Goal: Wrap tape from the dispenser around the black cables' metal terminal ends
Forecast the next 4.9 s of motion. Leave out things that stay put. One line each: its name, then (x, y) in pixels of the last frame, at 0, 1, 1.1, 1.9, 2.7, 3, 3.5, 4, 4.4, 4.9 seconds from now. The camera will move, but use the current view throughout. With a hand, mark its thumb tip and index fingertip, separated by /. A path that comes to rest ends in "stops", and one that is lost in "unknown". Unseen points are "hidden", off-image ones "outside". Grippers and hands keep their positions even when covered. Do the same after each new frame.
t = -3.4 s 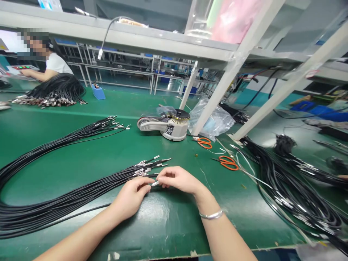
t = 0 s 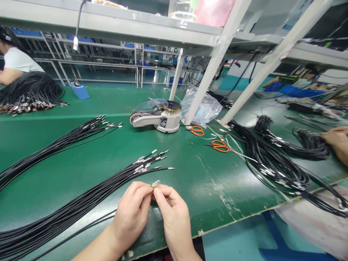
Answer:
black cable with metal terminal: (68, 239) (66, 239) (67, 238) (50, 260) outside outside outside stops
small yellow tape piece: (155, 187) hidden hidden (148, 191) (151, 195) (153, 201) (154, 201) (151, 201) stops
left hand: (150, 193)/(156, 192) (149, 195)/(157, 183) (149, 194)/(157, 184) (144, 197)/(149, 191) (146, 201)/(151, 200) (145, 206)/(152, 202) (146, 204)/(152, 201) (145, 207)/(151, 209) (143, 209)/(153, 207) (144, 207)/(153, 197)
right hand: (156, 189)/(154, 193) (155, 188)/(152, 191) (155, 188)/(152, 192) (150, 191)/(149, 195) (154, 199)/(152, 201) (155, 203)/(153, 207) (154, 203)/(152, 209) (151, 203)/(149, 210) (149, 203)/(149, 211) (151, 202)/(149, 207)

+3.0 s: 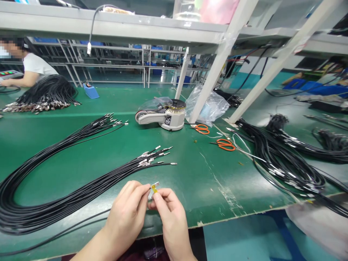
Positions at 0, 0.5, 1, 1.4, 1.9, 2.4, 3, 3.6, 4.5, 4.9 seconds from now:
black cable with metal terminal: (60, 234) (59, 236) (58, 235) (57, 235) (57, 236) (54, 242) (55, 242) (55, 246) (51, 250) (51, 252)
left hand: (147, 193)/(153, 191) (148, 192)/(154, 190) (147, 195)/(152, 197) (146, 196)/(155, 195) (147, 195)/(155, 186) (144, 191)/(148, 191) (146, 195)/(150, 192) (145, 192)/(148, 198) (150, 192)/(145, 207) (151, 194)/(148, 207)
right hand: (156, 191)/(154, 195) (155, 191)/(153, 197) (152, 192)/(151, 198) (151, 191)/(151, 199) (152, 190)/(151, 195) (161, 192)/(158, 185) (153, 192)/(153, 198) stops

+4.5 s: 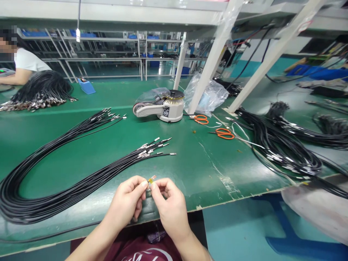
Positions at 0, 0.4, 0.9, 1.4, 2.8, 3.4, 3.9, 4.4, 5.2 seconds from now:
black cable with metal terminal: (57, 234) (56, 235) (37, 241) (59, 230) (64, 226) (62, 226) (57, 232) (55, 235) (79, 203)
small yellow tape piece: (151, 181) (151, 181) (153, 199) (162, 192) (166, 195) (165, 196) (161, 197) (162, 202) hidden
left hand: (149, 180)/(146, 194) (150, 182)/(148, 194) (151, 200)/(149, 210) (160, 194)/(159, 202) (159, 196)/(160, 202) (158, 197)/(160, 204) (157, 197)/(155, 204) (158, 202)/(157, 214) (158, 168)/(161, 170)
right hand: (153, 183)/(152, 187) (153, 183)/(152, 187) (153, 198)/(152, 194) (164, 190)/(166, 194) (170, 191)/(172, 199) (168, 191)/(171, 199) (164, 191)/(167, 200) (165, 203)/(166, 209) (190, 209)/(189, 219)

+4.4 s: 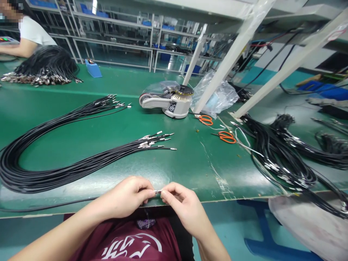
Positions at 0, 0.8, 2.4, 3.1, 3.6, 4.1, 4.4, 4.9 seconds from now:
black cable with metal terminal: (54, 206) (78, 180) hidden hidden hidden hidden hidden hidden
small yellow tape piece: hidden hidden hidden (189, 98) (185, 117) (176, 154) stops
left hand: (155, 190)/(152, 202) (158, 160)/(160, 162) unknown
right hand: (161, 192)/(161, 198) (184, 202)/(182, 210) (199, 92)/(195, 97) (193, 93)/(191, 95) (193, 111)/(191, 115) (179, 152)/(174, 156) stops

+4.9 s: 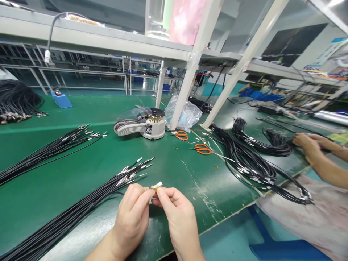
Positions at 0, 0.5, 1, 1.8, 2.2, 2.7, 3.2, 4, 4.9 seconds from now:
black cable with metal terminal: (113, 194) (114, 194) (113, 197) (109, 203) (102, 211) (74, 235) (73, 239) (65, 252) (73, 246)
small yellow tape piece: (156, 188) (156, 188) (156, 187) (156, 190) (155, 189) (156, 199) (165, 202) (172, 213) (176, 227)
left hand: (147, 196)/(157, 192) (147, 197)/(159, 187) (147, 191)/(153, 185) (150, 191)/(154, 196) (154, 189)/(152, 199) (156, 201)/(154, 210) (163, 204)/(163, 211) (161, 217)/(160, 225) (175, 229)/(172, 244)
right hand: (157, 188)/(154, 192) (158, 187)/(154, 193) (165, 194)/(158, 186) (157, 191)/(155, 196) (157, 191)/(155, 195) (158, 196)/(159, 196) (169, 199)/(170, 204) (178, 211)/(179, 219) (179, 223)/(181, 235)

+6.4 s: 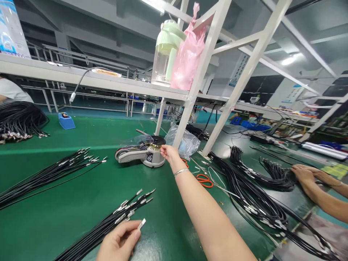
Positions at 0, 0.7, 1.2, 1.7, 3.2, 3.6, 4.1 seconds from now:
black cable with metal terminal: (136, 230) outside outside outside outside outside outside
small yellow tape piece: (160, 148) (155, 237) (161, 221) (155, 249) (151, 245) (151, 245) (149, 239)
left hand: (143, 226)/(143, 223) (140, 241)/(147, 226) (140, 242)/(141, 243) (143, 249)/(149, 242) (139, 254)/(154, 247) (139, 253)/(154, 237) (140, 246)/(146, 237)
right hand: (162, 141)/(162, 142) (156, 232)/(151, 234) (155, 226)/(159, 220) (157, 253)/(150, 249) (153, 247)/(146, 243) (153, 245)/(145, 239) (161, 244)/(154, 231)

